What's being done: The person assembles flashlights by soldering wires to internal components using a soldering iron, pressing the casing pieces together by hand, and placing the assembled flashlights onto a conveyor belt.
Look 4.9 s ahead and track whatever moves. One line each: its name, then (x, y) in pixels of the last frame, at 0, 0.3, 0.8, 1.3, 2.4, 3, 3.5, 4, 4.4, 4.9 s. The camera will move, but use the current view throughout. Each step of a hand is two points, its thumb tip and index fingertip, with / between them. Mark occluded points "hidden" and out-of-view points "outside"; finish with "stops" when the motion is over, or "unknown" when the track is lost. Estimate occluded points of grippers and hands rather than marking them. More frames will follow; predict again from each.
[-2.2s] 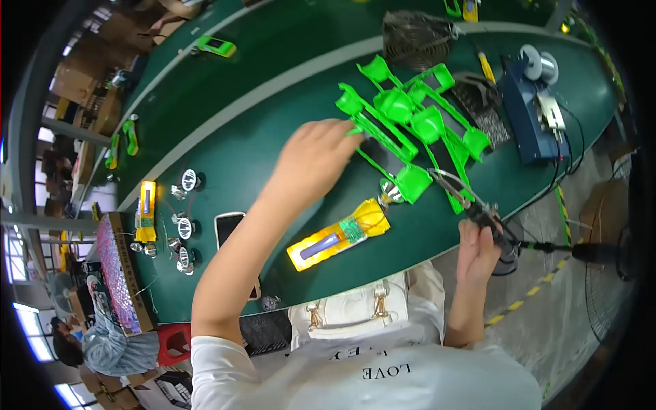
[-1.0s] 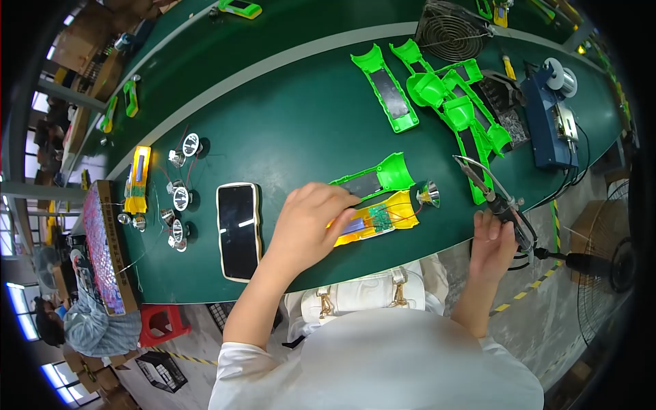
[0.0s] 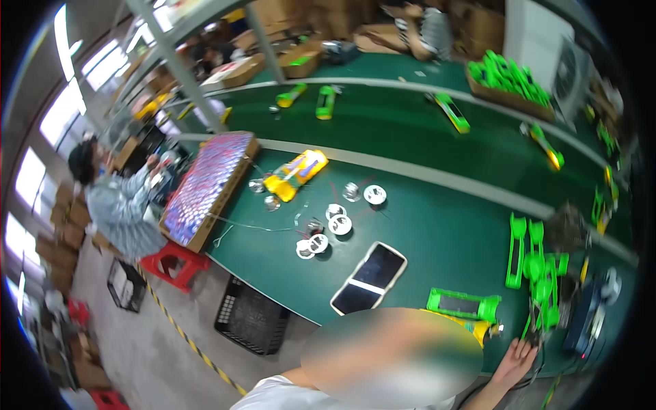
soldering iron with solder feed tube: (534, 333) (516, 325) (516, 333) (519, 328) hidden hidden hidden hidden (586, 304) (587, 297)
yellow flashlight casing with battery, circuit board and reflector: (463, 327) (454, 331) (450, 327) stops
left hand: (426, 335)/(433, 322) (405, 335)/(409, 329) stops
right hand: (535, 348)/(536, 337) (525, 335)/(521, 328) (523, 336)/(518, 334) (523, 339)/(521, 329) unknown

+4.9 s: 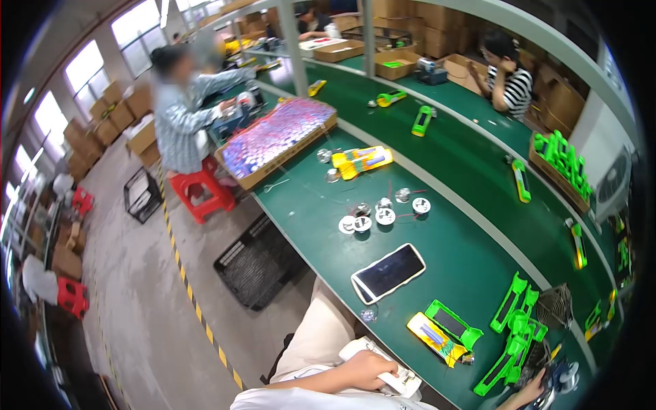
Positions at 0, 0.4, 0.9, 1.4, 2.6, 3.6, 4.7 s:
soldering iron with solder feed tube: (549, 371) (541, 386) stops
white handbag with gold clasps: (381, 367) (331, 368) (293, 325) hidden (336, 347) (342, 332) (336, 338)
left hand: (387, 378)/(392, 374) (323, 383)/(329, 379) (270, 329)/(278, 321) unknown
right hand: (542, 371)/(538, 374) (335, 396)/(343, 377) (270, 334)/(276, 333) unknown

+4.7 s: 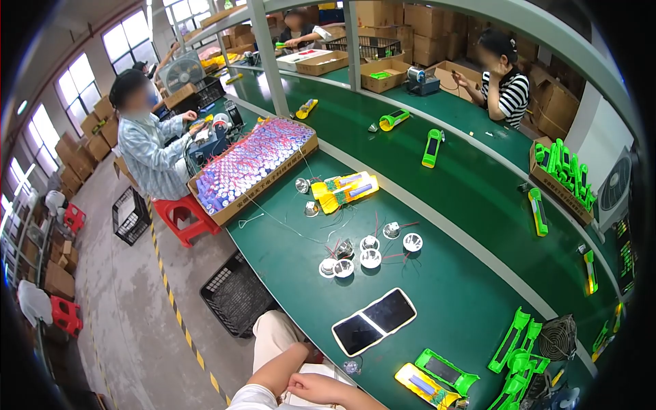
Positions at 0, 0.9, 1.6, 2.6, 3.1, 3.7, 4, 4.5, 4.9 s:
white handbag with gold clasps: (323, 377) (321, 376) (321, 376) (317, 396) (325, 406) outside outside outside (304, 404)
left hand: (323, 357)/(322, 347) (337, 354)/(336, 345) (351, 352)/(351, 344) (329, 352)/(328, 350) (332, 374)/(329, 373) (336, 380)/(330, 375) (326, 383)/(323, 376) outside/(297, 399) (280, 405)/(285, 386)
right hand: (289, 390)/(294, 389) (289, 390)/(294, 389) (289, 390)/(295, 388) (322, 361)/(323, 358) (342, 363)/(350, 360) (359, 401)/(351, 392) outside outside (337, 409)/(328, 399)

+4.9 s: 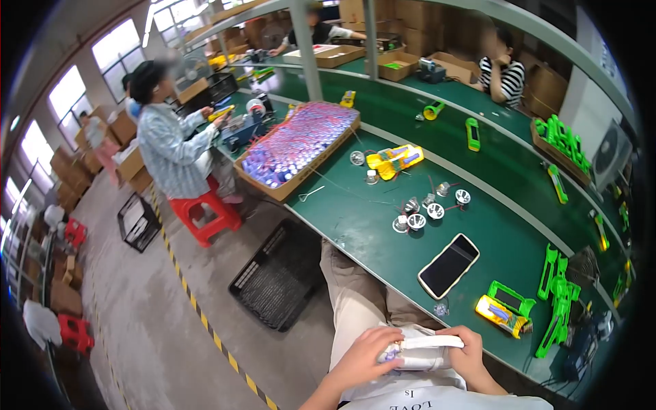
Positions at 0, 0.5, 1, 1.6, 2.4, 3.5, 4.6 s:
soldering iron with solder feed tube: (589, 326) (589, 326) (589, 326) (589, 326) (590, 327) (557, 284) (532, 299)
white handbag with gold clasps: (418, 351) (392, 354) (418, 348) (422, 342) (447, 333) stops
left hand: (398, 360)/(399, 337) (365, 349)/(368, 337) (397, 346)/(395, 324) (430, 331)/(422, 311) (483, 369)/(496, 359) (494, 296)/(493, 293) (492, 291)/(490, 289)
right hand: (449, 345)/(440, 336) (404, 376)/(405, 363) (537, 394)/(549, 352) (504, 404)/(499, 398) (588, 319)/(586, 322) (570, 283)/(564, 277) (532, 291)/(532, 291)

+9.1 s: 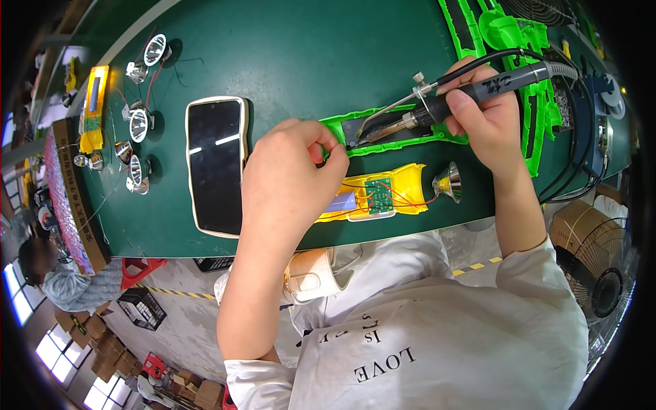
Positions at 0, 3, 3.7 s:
soldering iron with solder feed tube: (444, 105) (443, 116) (443, 119)
right hand: (444, 96)/(443, 93) (443, 106)/(447, 101) (442, 111)/(444, 104)

